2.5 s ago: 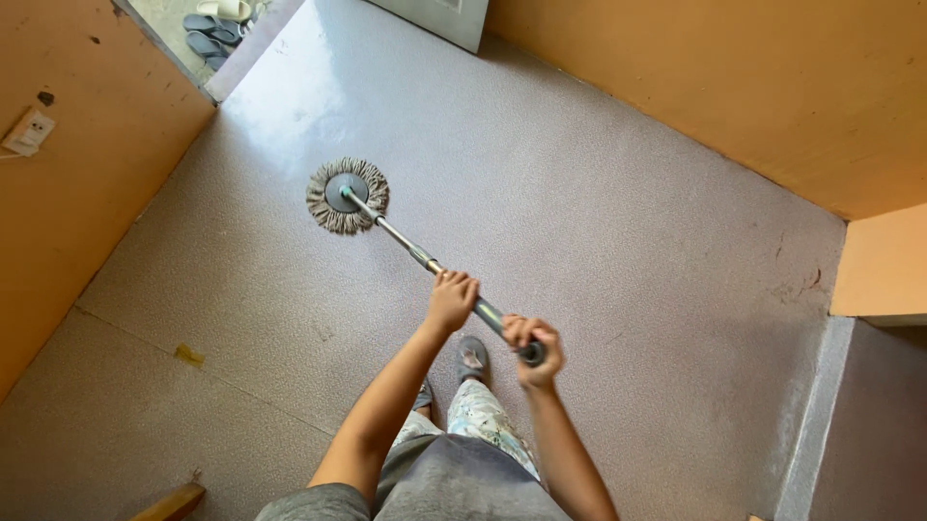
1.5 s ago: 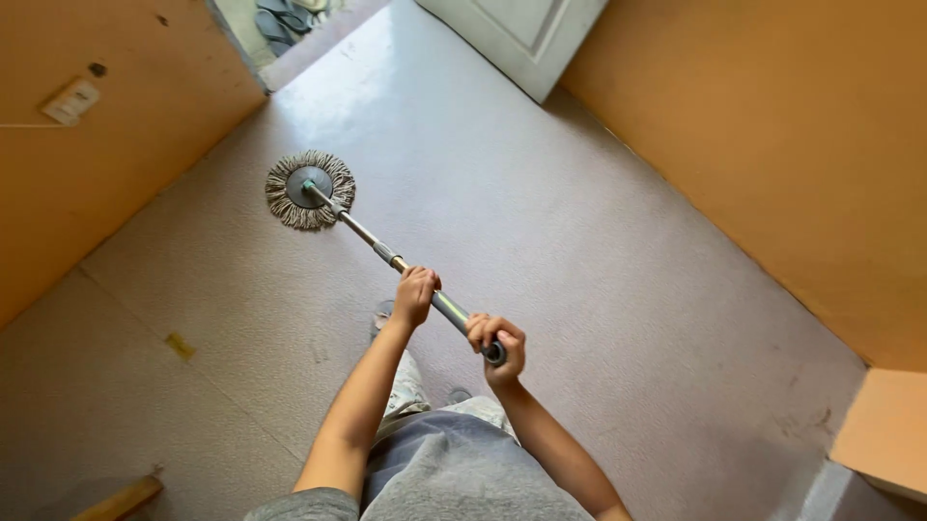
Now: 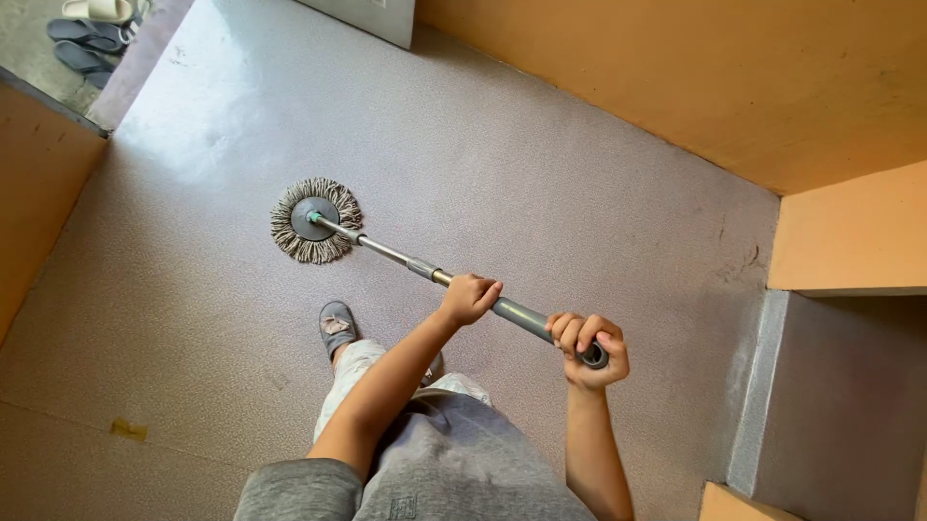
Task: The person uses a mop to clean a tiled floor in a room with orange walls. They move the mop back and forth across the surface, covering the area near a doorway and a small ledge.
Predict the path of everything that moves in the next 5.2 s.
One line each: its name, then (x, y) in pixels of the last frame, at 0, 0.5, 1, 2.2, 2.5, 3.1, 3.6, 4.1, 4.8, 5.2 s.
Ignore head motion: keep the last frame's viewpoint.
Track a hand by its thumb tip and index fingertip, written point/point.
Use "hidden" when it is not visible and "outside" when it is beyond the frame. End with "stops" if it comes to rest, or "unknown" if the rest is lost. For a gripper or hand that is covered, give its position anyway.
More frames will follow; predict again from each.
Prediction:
round string mop with metal handle: (420, 268) (309, 195) (175, 106) (404, 160) (335, 100) outside (374, 58) (473, 106) outside outside
left hand: (501, 286)/(486, 301) (373, 221)/(374, 237) (241, 140)/(248, 145) (469, 208)/(454, 229) (395, 136)/(397, 166) (295, 55)/(290, 57) (439, 111)/(436, 100) (534, 159)/(528, 165) (431, 30)/(428, 52) outside/(356, 14)
right hand: (600, 339)/(583, 353) (431, 256)/(425, 273) (260, 157)/(262, 174) (529, 227)/(509, 234) (435, 150)/(422, 163) (307, 24)/(299, 37) (505, 82)/(487, 91) (631, 153)/(610, 159) outside outside

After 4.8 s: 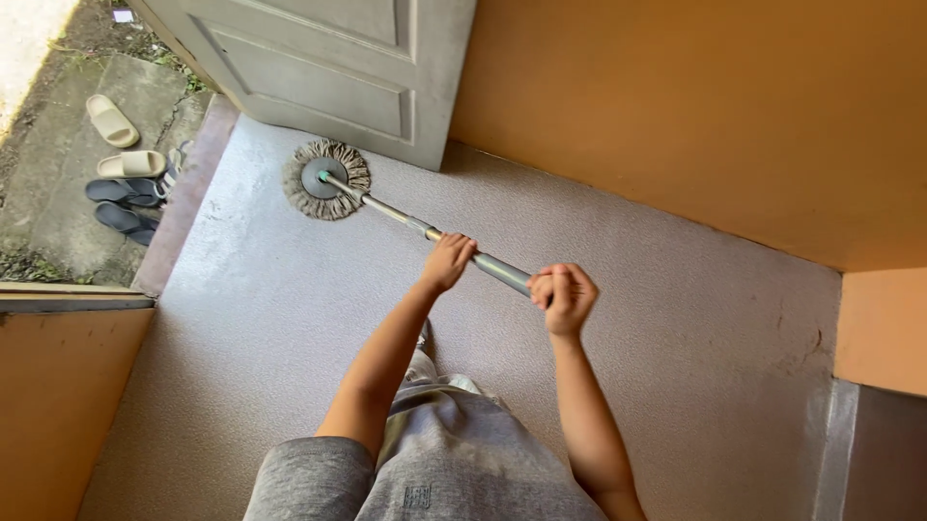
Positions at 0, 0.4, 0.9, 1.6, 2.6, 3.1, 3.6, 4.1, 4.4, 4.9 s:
round string mop with metal handle: (417, 226) (342, 191) (413, 244) (557, 349) (313, 291) (333, 299) (497, 421) (480, 412) (383, 365) (256, 320)
left hand: (476, 241)/(473, 254) (386, 210)/(397, 223) (452, 255)/(463, 255) (609, 376)/(594, 380) (368, 312)/(374, 308) (397, 325)/(399, 314) (585, 454)/(560, 437) (564, 426)/(549, 425) (453, 360)/(451, 372) (318, 334)/(317, 320)
right hand: (560, 265)/(541, 274) (434, 244)/(422, 256) (524, 305)/(505, 320) (719, 475)/(692, 478) (388, 357)/(375, 370) (429, 359)/(414, 371) (699, 512)/(669, 504) (674, 488)/(659, 482) (516, 426)/(507, 424) (328, 384)/(319, 387)

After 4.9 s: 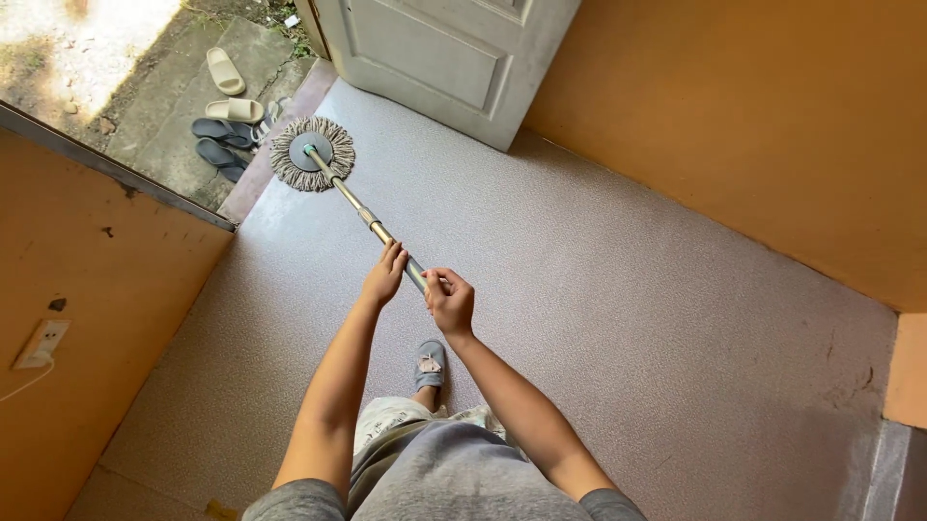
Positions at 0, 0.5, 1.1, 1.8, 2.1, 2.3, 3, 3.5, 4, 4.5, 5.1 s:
round string mop with metal handle: (368, 217) (448, 273) (554, 379) (349, 299) (327, 279) (354, 296) (564, 457) (519, 485) (337, 451) (298, 448) outside
left hand: (409, 250)/(404, 244) (504, 302)/(489, 300) (644, 404)/(610, 409) (400, 310)/(403, 310) (390, 313)/(380, 301) (420, 322)/(412, 310) (654, 493)/(633, 467) (598, 477)/(586, 473) (389, 418)/(391, 413) (360, 442)/(358, 424) outside
right hand: (430, 273)/(421, 275) (557, 330)/(547, 326) (788, 452)/(756, 440) (434, 357)/(422, 362) (412, 334)/(401, 338) (449, 352)/(437, 356) outside outside outside (393, 520)/outside outside

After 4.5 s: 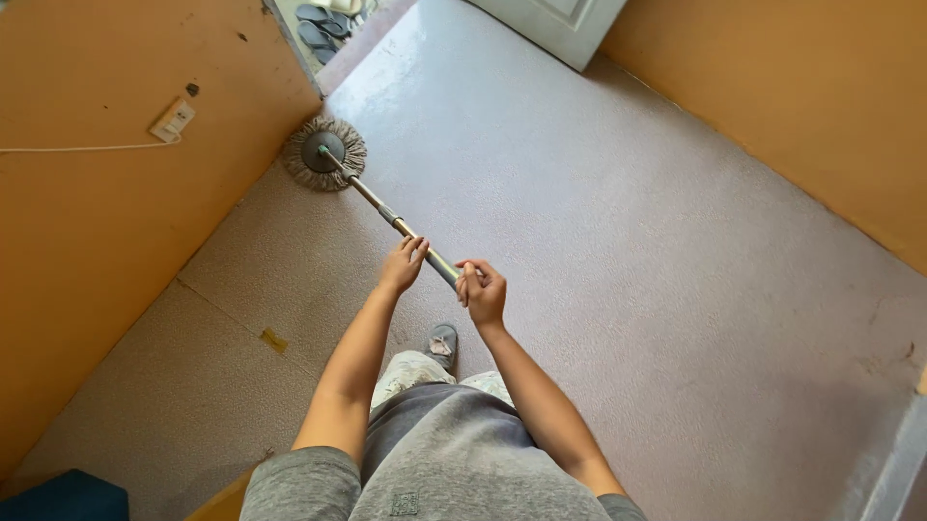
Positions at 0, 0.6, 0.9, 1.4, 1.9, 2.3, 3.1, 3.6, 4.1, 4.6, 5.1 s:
round string mop with metal handle: (387, 214) (555, 333) (589, 366) (482, 335) (342, 274) (336, 267) (524, 446) (500, 319) (498, 133) (518, 167) (554, 349)
left hand: (431, 242)/(426, 239) (625, 371)/(611, 352) (663, 398)/(648, 387) (531, 342)/(529, 344) (381, 279)/(383, 273) (383, 282)/(388, 274) (566, 478)/(554, 488) (517, 354)/(519, 358) (494, 197)/(499, 195) (526, 223)/(530, 218) (567, 426)/(546, 428)
right hand: (467, 266)/(454, 268) (771, 400)/(741, 384) (842, 452)/(808, 429) (628, 408)/(610, 400) (402, 331)/(388, 335) (399, 320)/(378, 334) outside (525, 455)/(507, 456) (507, 203)/(496, 214) (540, 246)/(526, 254) (581, 507)/(557, 499)

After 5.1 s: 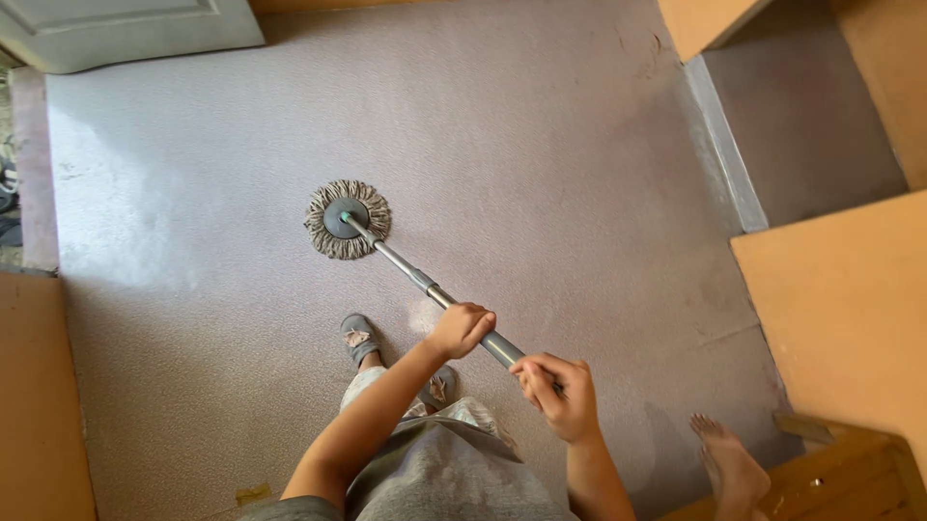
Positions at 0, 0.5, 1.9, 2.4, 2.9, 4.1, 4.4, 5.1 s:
round string mop with metal handle: (422, 279) (392, 255) (341, 166) (398, 255) (353, 155) (390, 117) (439, 199) (427, 94)
left hand: (491, 316)/(483, 332) (442, 292)/(444, 310) (399, 212)/(404, 224) (451, 323)/(441, 337) (391, 218)/(387, 238) (428, 178)/(430, 185) (482, 264)/(473, 281) (447, 154)/(448, 173)
right hand: (524, 362)/(509, 374) (468, 345)/(453, 357) (399, 229)/(388, 238) (445, 370)/(432, 373) (375, 237)/(363, 244) (434, 183)/(419, 189) (495, 282)/(477, 285) (454, 155)/(442, 164)

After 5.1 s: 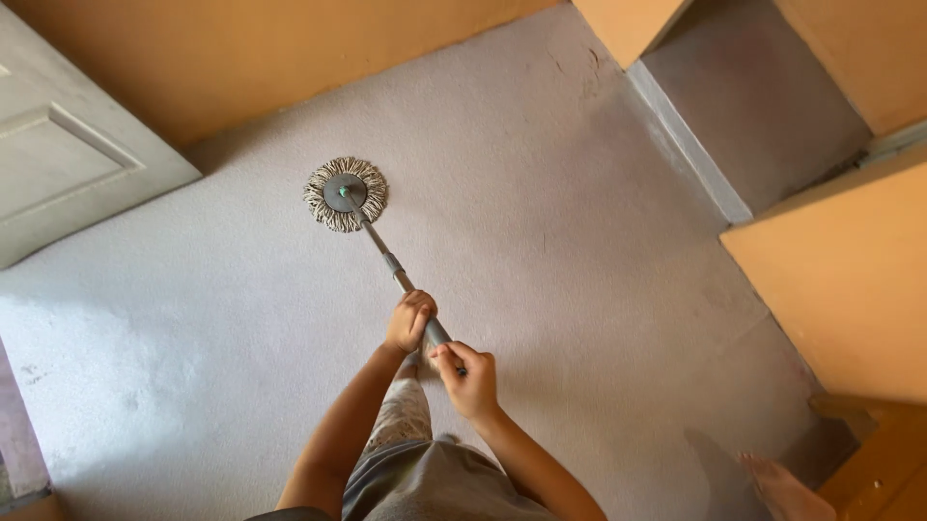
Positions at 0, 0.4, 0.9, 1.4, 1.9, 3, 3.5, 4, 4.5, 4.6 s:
round string mop with metal handle: (392, 263) (351, 154) (389, 169) (555, 297) (544, 255) (472, 99) (631, 193) (668, 188) (600, 81) (588, 63)
left hand: (429, 304)/(433, 317) (381, 199)/(388, 196) (429, 218)/(435, 215) (612, 340)/(598, 354) (575, 299)/(570, 314) (502, 144)/(495, 146) (662, 235)/(651, 253) (670, 238)/(664, 254) (605, 126)/(605, 143) (592, 109)/(594, 124)
right hand: (441, 347)/(431, 358) (390, 206)/(384, 217) (446, 224)/(440, 232) (674, 388)/(656, 391) (623, 339)/(608, 344) (527, 136)/(521, 146) (739, 234)/(722, 244) (771, 238)/(746, 251) (658, 112)/(653, 126) (644, 93)/(642, 110)

